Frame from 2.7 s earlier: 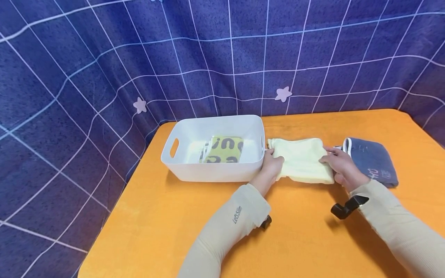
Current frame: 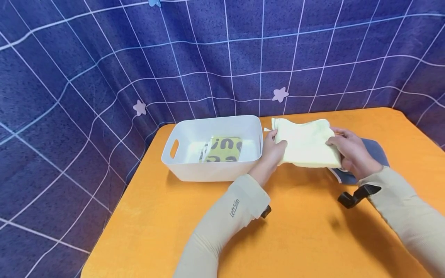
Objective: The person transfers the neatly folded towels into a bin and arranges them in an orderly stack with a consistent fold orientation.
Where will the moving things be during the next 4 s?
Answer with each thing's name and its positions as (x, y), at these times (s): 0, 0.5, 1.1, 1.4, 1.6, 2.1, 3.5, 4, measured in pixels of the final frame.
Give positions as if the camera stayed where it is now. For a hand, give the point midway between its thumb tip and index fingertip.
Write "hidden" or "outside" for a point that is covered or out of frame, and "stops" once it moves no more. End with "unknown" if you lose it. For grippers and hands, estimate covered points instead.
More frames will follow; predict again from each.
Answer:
pale yellow folded towel: (307, 144) (306, 140) (305, 136) (305, 135) (304, 134) (298, 129) (284, 123) (277, 122)
left hand: (276, 136) (276, 132) (275, 127) (275, 127) (273, 126) (268, 122) (254, 114) (248, 113)
right hand: (320, 134) (320, 131) (320, 127) (320, 126) (318, 124) (315, 120) (300, 114) (294, 112)

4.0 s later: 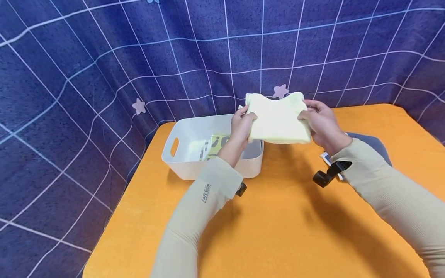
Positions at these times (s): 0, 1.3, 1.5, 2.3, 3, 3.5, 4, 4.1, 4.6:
pale yellow folded towel: (277, 120) (259, 116) (258, 116) (246, 116) (238, 118) (227, 120) (216, 122) (215, 122) (213, 149)
left hand: (248, 111) (233, 106) (231, 107) (222, 108) (215, 112) (208, 113) (200, 115) (199, 115) (188, 123)
right hand: (295, 110) (280, 107) (278, 107) (267, 108) (259, 110) (252, 112) (243, 113) (242, 113) (243, 121)

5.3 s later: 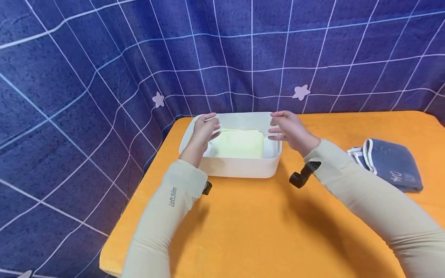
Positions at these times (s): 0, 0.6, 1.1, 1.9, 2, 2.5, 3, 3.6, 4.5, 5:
left hand: (212, 117) (222, 116) (229, 114) (247, 114) (249, 114) (261, 114) (273, 115) (286, 117) (304, 117) (315, 120)
right hand: (268, 118) (274, 116) (280, 115) (294, 114) (295, 113) (302, 111) (309, 112) (319, 110) (328, 111) (337, 111)

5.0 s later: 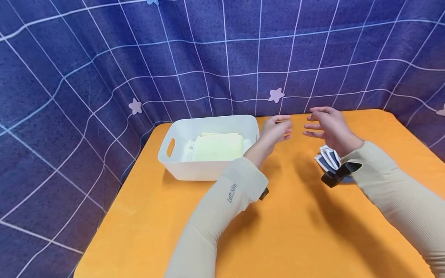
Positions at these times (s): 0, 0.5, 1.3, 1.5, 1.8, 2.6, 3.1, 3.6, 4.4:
blue folded towel with white trim: (332, 163) (332, 163) (332, 163) (332, 163) (332, 163) (332, 163) (332, 163) (332, 163) (382, 154)
left hand: (287, 121) (298, 122) (313, 127) (315, 128) (317, 129) (324, 138) (327, 143) (329, 146) (326, 150)
right hand: (305, 112) (313, 113) (327, 114) (329, 115) (332, 116) (339, 119) (344, 122) (352, 125) (369, 137)

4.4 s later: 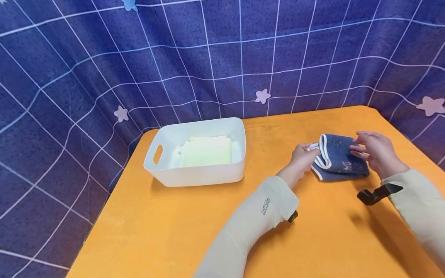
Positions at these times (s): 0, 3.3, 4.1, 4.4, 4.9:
blue folded towel with white trim: (340, 158) (333, 137) (326, 128) (322, 125) (316, 121)
left hand: (311, 149) (313, 136) (307, 128) (303, 125) (300, 120)
right hand: (350, 135) (348, 131) (343, 122) (340, 119) (337, 115)

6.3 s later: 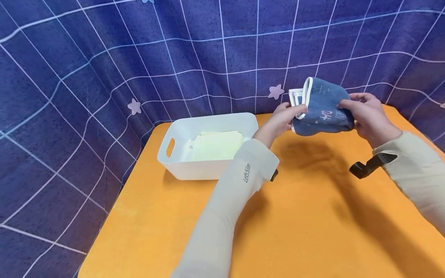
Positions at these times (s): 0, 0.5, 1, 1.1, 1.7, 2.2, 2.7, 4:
blue folded towel with white trim: (323, 107) (313, 104) (305, 102) (302, 102) (287, 102) (277, 102) (268, 103) (231, 111)
left hand: (299, 109) (291, 106) (284, 103) (282, 101) (266, 104) (256, 104) (248, 105) (211, 112)
right hand: (334, 101) (326, 97) (319, 96) (317, 96) (302, 98) (292, 99) (282, 100) (247, 107)

